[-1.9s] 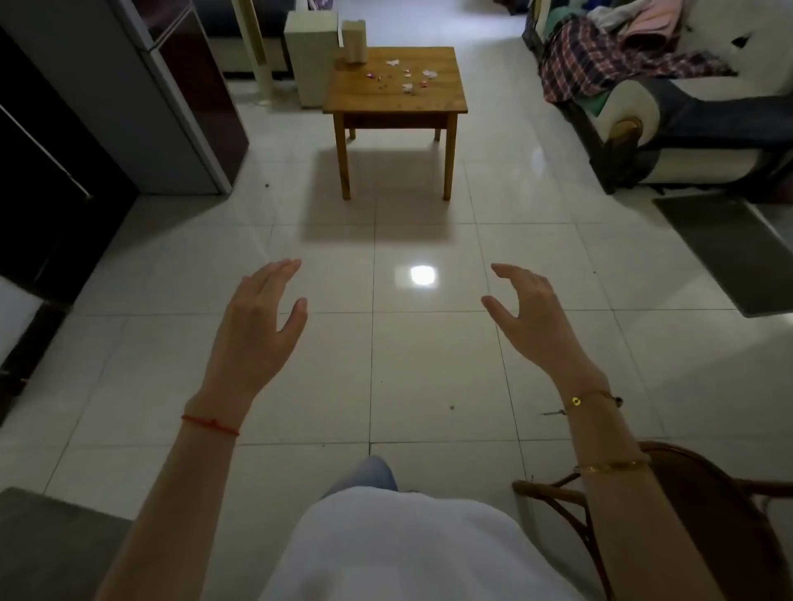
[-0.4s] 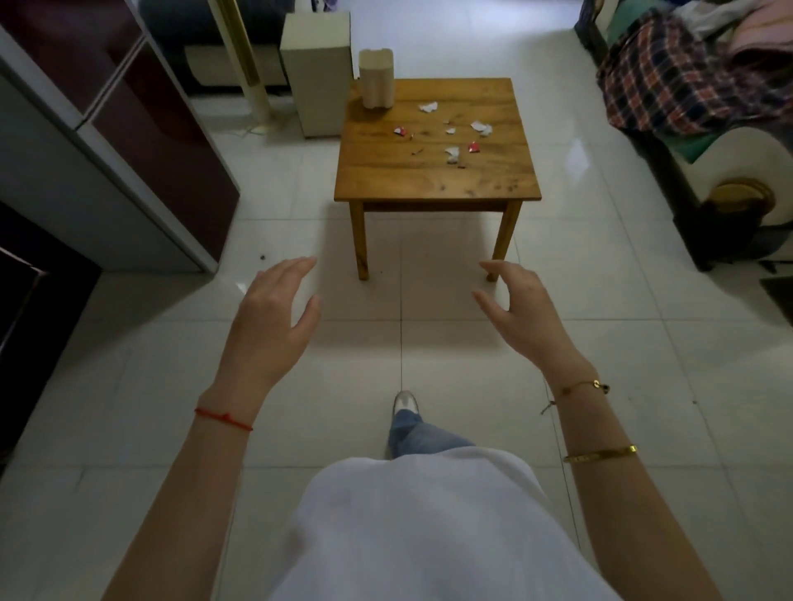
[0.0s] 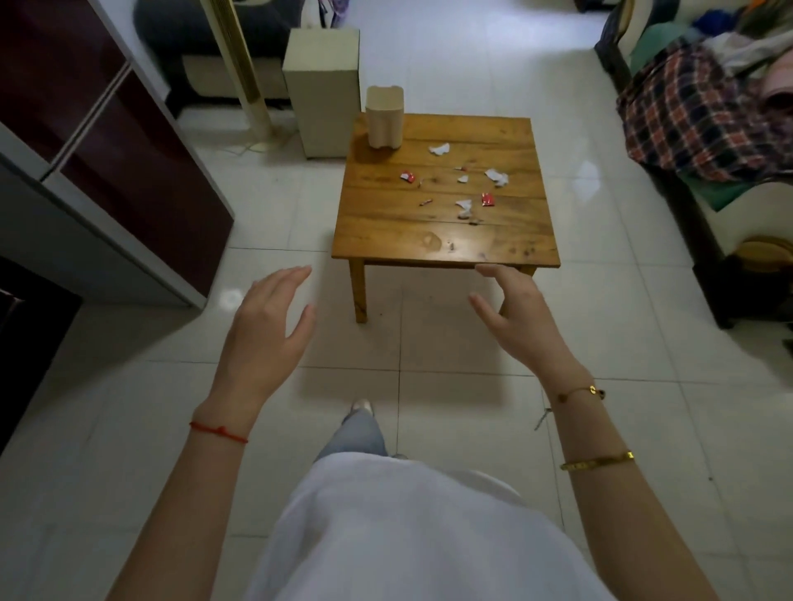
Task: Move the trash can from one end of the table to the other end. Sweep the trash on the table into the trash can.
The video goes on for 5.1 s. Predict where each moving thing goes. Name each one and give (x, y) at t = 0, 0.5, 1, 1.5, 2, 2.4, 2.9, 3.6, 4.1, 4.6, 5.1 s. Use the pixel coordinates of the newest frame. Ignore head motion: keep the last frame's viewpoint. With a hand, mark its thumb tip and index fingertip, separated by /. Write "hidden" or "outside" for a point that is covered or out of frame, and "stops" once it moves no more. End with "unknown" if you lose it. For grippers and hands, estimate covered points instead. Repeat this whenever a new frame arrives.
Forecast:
small cream plastic trash can: (385, 116) (385, 116) (385, 116) (385, 116) (383, 114) (387, 121) (384, 159) (448, 245) (457, 279) (450, 290) (443, 294)
crumpled white tissue bits: (465, 208) (465, 208) (465, 208) (465, 208) (465, 208) (465, 208) (465, 208) (465, 208) (460, 208) (454, 222) (446, 259)
left hand: (310, 306)/(307, 267) (332, 144)/(332, 122) (350, 84)/(349, 71) (366, 79)/(360, 74) (371, 105)/(360, 104) (370, 108)/(364, 109) (366, 148)/(358, 148) (432, 238)/(422, 235) (437, 272)/(431, 267) (436, 286)/(429, 284) (438, 289)/(431, 285)
right hand: (472, 296)/(478, 267) (446, 150)/(455, 135) (439, 98)/(446, 89) (435, 91)/(440, 87) (427, 125)/(431, 122) (427, 129)/(431, 127) (433, 157)/(438, 150) (470, 200)/(469, 190) (462, 212)/(461, 199) (459, 233)/(456, 220) (459, 269)/(449, 259)

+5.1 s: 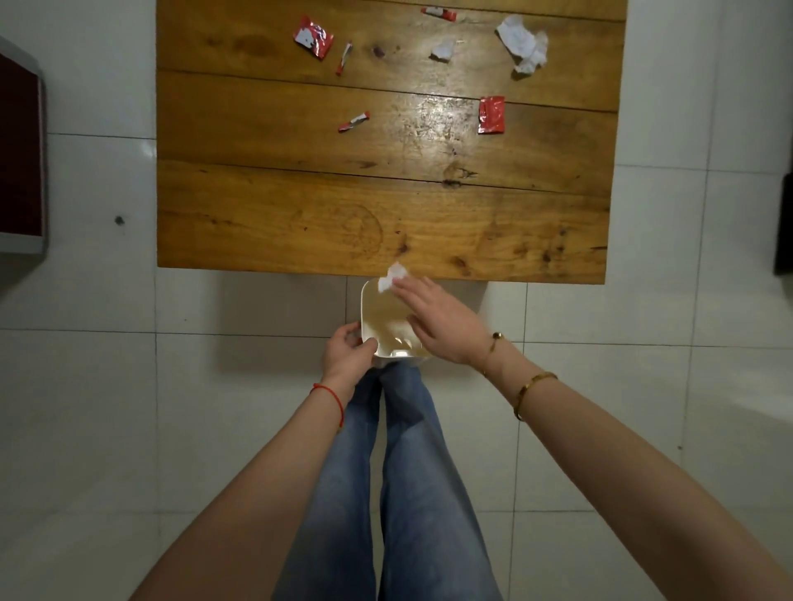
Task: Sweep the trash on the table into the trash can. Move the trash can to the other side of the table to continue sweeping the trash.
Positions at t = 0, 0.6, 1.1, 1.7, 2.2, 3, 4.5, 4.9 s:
small cream plastic trash can: (389, 323) (404, 325) (437, 312) (408, 317) (391, 311) (367, 325) outside outside
red square wrapper: (492, 114) (492, 114) (491, 110) (406, 280) (390, 306) (375, 318) outside outside
crumpled white tissue bits: (393, 276) (399, 326) hidden hidden hidden hidden hidden hidden
left hand: (374, 344)/(363, 326) (375, 327)/(363, 319) (408, 322)/(395, 311) (393, 326)/(380, 317) (363, 324)/(351, 312) (352, 330)/(342, 317) outside outside
right hand: (413, 317)/(396, 285) (452, 259)/(447, 234) (483, 146)/(492, 103) (434, 306)/(409, 280) (372, 162)/(366, 119) (379, 326)/(369, 301) outside outside

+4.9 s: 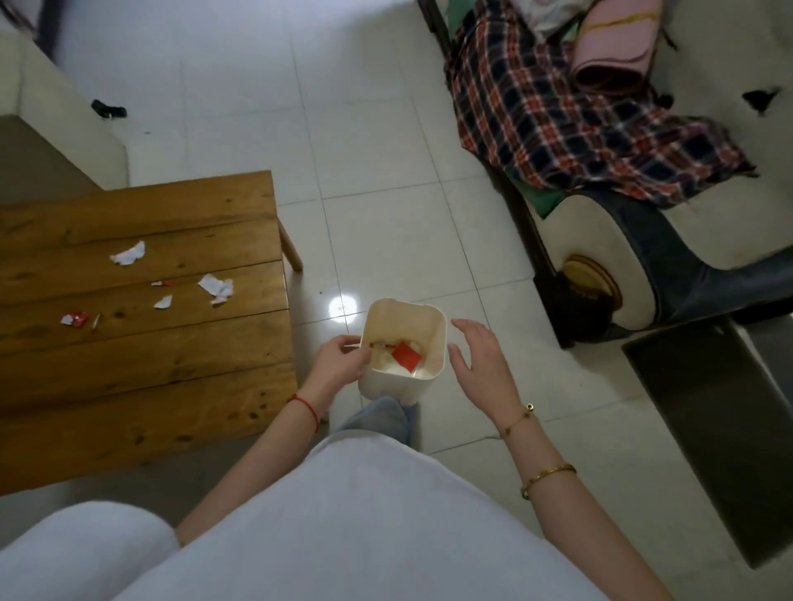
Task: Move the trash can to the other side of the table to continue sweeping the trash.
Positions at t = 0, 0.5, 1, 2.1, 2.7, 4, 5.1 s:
small cream plastic trash can: (403, 349) (377, 228) (331, 208) (306, 269) (301, 271) (310, 275) (284, 114)
red square wrapper: (406, 357) (379, 232) (336, 214) (307, 271) (298, 270) (308, 273) hidden
left hand: (373, 348)/(364, 339) (358, 235)/(340, 236) (322, 223)/(310, 233) (313, 281)/(308, 290) (307, 282)/(301, 292) (312, 280)/(307, 288) (280, 124)/(268, 140)
right hand: (453, 345)/(454, 322) (415, 189)/(409, 174) (326, 151)/(313, 150) (234, 271)/(209, 279) (279, 257)/(272, 268) (304, 262)/(291, 274) (293, 78)/(281, 76)

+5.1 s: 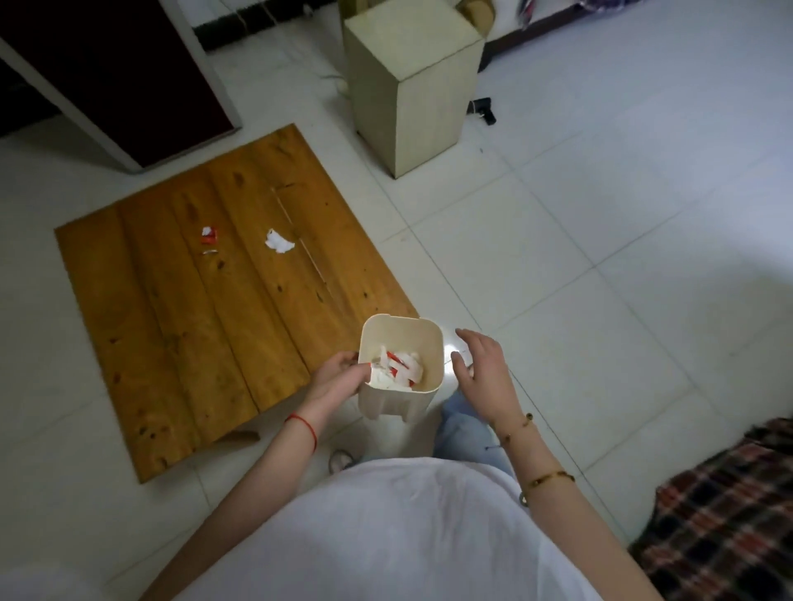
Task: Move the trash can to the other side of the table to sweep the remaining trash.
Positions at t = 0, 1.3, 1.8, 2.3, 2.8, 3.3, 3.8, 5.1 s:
small cream plastic trash can: (400, 363) (442, 92) (399, 98) (389, 147) (373, 194) (369, 200) (373, 188) (297, 26)
torn white tissue piece: (279, 242) (279, 242) (279, 242) (279, 242) (279, 242) (300, 230) (368, 185) hidden
left hand: (371, 372)/(363, 357) (432, 108)/(419, 111) (407, 103)/(395, 132) (406, 155)/(398, 172) (391, 200)/(385, 215) (381, 206)/(379, 221) (388, 189)/(385, 206) (306, 38)/(298, 51)
right hand: (454, 353)/(458, 331) (475, 44)/(462, 39) (391, 43)/(372, 46) (336, 117)/(316, 126) (296, 206)/(277, 216) (316, 209)/(306, 220) (374, 163)/(365, 178) outside

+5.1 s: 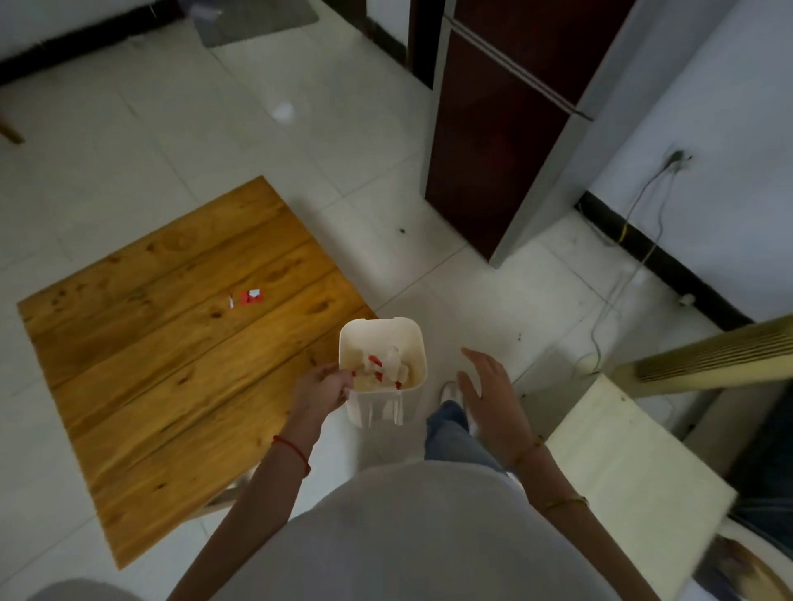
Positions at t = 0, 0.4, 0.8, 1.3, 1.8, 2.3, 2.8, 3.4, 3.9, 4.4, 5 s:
small cream plastic trash can: (383, 366) (457, 260) (436, 203) (357, 120) (325, 127) (330, 158) (341, 204) (337, 237) stops
red wrapper with white patch: (252, 296) (252, 296) (252, 296) (252, 296) (252, 296) (252, 296) (252, 296) (248, 296) (331, 250) (338, 253) (340, 248)
left hand: (351, 385)/(352, 372) (429, 278)/(432, 267) (414, 221)/(414, 211) (348, 133)/(338, 140) (332, 140)/(324, 149) (351, 159)/(343, 179) (359, 205)/(354, 223) (350, 241)/(351, 258) (353, 243)/(351, 260) (346, 245)/(347, 262) (347, 239)/(348, 257)
right hand: (461, 372)/(464, 351) (531, 250)/(527, 235) (492, 182)/(488, 171) (390, 88)/(380, 82) (312, 94)/(295, 97) (291, 127)/(274, 138) (276, 204)/(259, 217) (259, 275)/(240, 289) (332, 231)/(328, 246) (244, 283)/(222, 295) (335, 229)/(326, 247)

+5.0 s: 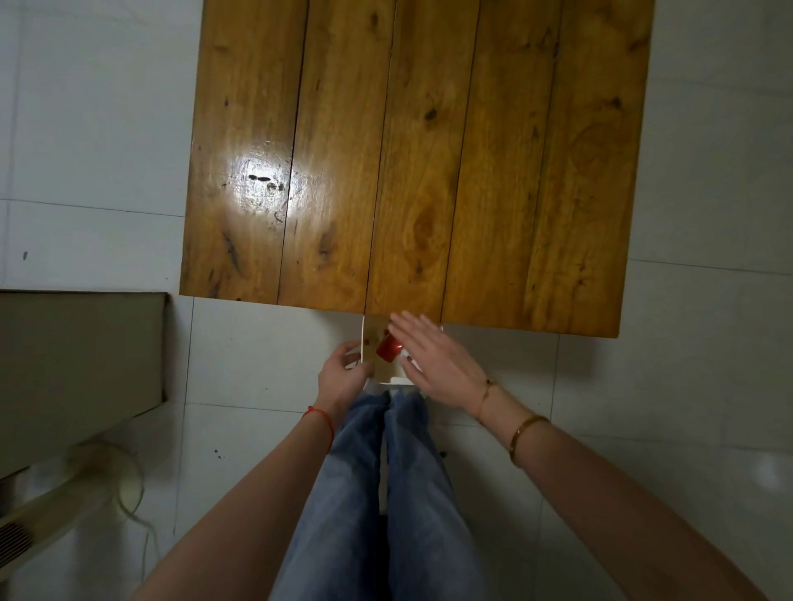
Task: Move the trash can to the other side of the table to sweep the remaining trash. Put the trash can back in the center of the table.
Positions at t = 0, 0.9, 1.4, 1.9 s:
small cream plastic trash can: (390, 352) (428, 365) (375, 176) (299, 29)
red wrapper with white patch: (390, 347) (409, 359) (361, 170) (291, 31)
left hand: (376, 363)/(362, 344) (376, 402)/(368, 352) (309, 193)/(301, 158) (240, 47)/(240, 29)
right hand: (399, 359)/(391, 325) (484, 378)/(468, 384) (443, 190)/(435, 165) (350, 27)/(350, 24)

